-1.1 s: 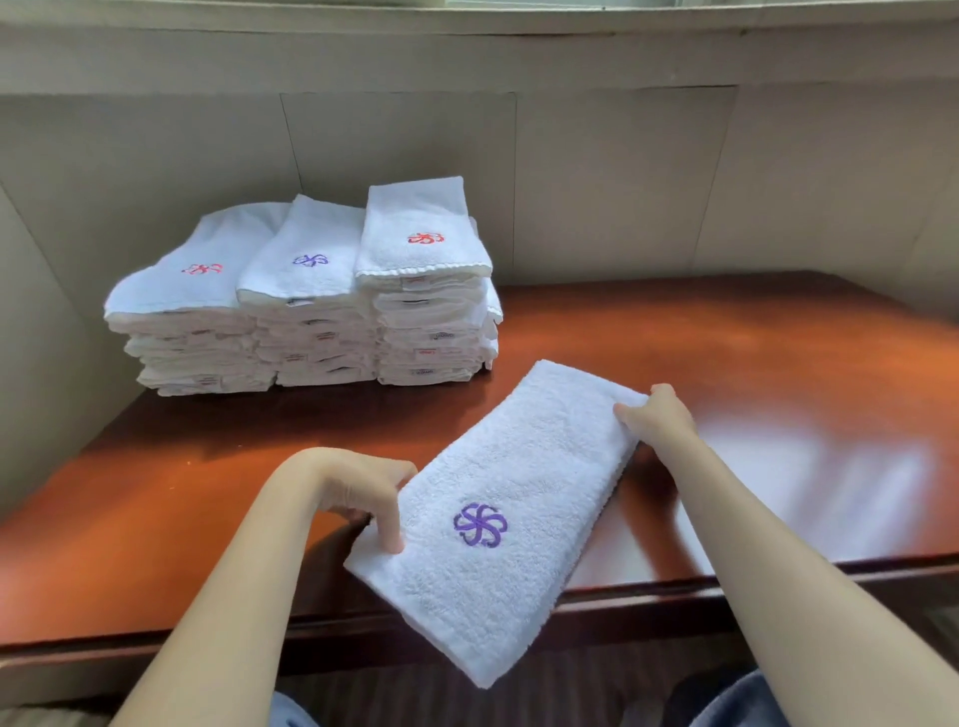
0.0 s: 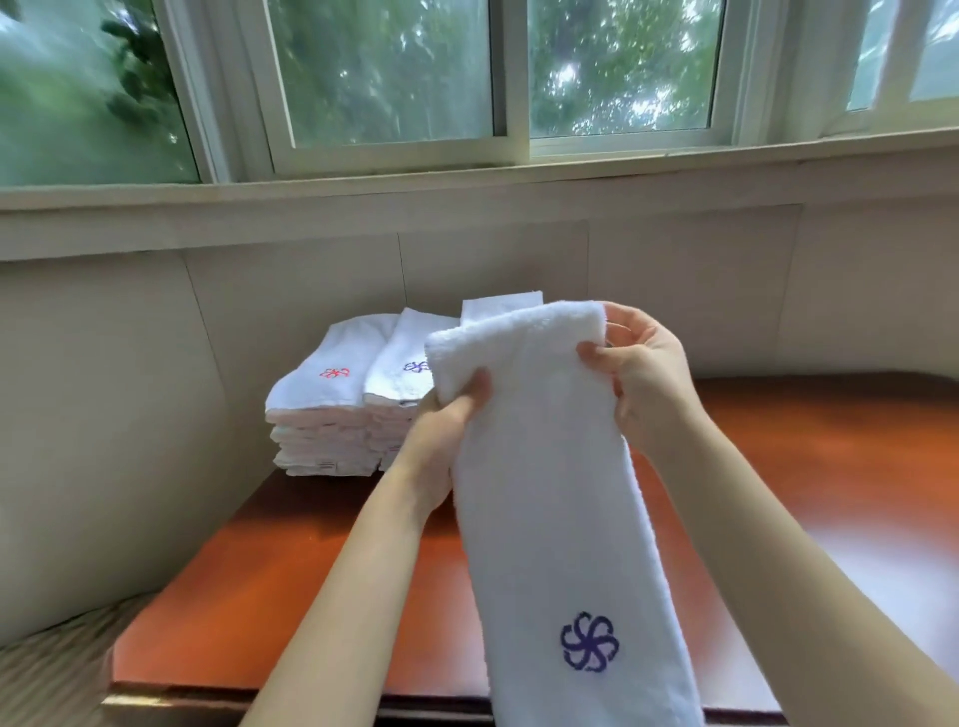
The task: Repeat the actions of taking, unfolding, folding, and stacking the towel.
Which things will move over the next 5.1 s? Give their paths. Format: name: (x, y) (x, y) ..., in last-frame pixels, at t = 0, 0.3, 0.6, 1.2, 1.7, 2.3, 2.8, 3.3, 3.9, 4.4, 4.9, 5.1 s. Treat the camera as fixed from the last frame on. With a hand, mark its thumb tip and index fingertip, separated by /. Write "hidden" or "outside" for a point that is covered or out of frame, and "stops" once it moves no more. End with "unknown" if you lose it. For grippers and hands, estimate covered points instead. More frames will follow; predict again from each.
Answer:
white towel with purple flower: (562, 525) (490, 522) (446, 474) (395, 426) (374, 312) (415, 361) (428, 350) stops
left hand: (492, 367)/(502, 375) (442, 344)/(461, 350) (385, 303)/(398, 315) (310, 302)/(292, 285) (309, 189)/(301, 187) (394, 322)/(383, 315) (399, 332)/(397, 341) (391, 346)/(394, 363) (378, 377)/(374, 380) (413, 357)/(409, 344) (411, 354)/(407, 341) (409, 362)/(406, 351)
right hand: (575, 352)/(582, 312) (517, 384)/(501, 401) (480, 343)/(477, 364) (450, 331)/(434, 326) (422, 227)/(399, 215) (451, 310)/(440, 301) (465, 307)/(451, 305) (439, 328)/(456, 333) (442, 362)/(447, 358) (437, 350)/(447, 347) (442, 349)/(452, 359) (456, 361)/(466, 370)

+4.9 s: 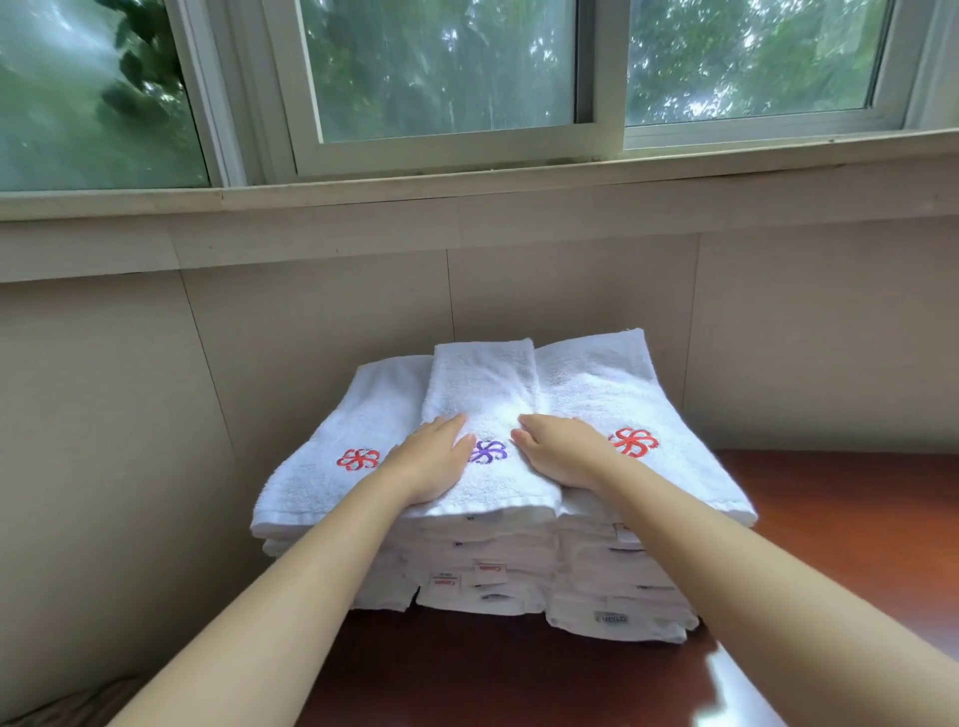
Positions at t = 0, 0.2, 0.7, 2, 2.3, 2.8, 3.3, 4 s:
white towel with red flower: (619, 412) (619, 412) (619, 412) (621, 444) (618, 454) (612, 391) stops
left hand: (469, 434)/(462, 408) (468, 452)/(462, 427) (404, 551)/(417, 545) (542, 363)/(537, 354) (545, 361)/(544, 348) (513, 413)/(485, 391) (443, 495)/(424, 434) (432, 436)/(414, 429)
right hand: (515, 428)/(530, 443) (540, 453)/(552, 464) (730, 595)/(712, 589) (623, 341)/(630, 347) (631, 352)/(643, 355) (572, 387)/(580, 355) (646, 487)/(628, 451) (569, 406)/(565, 417)

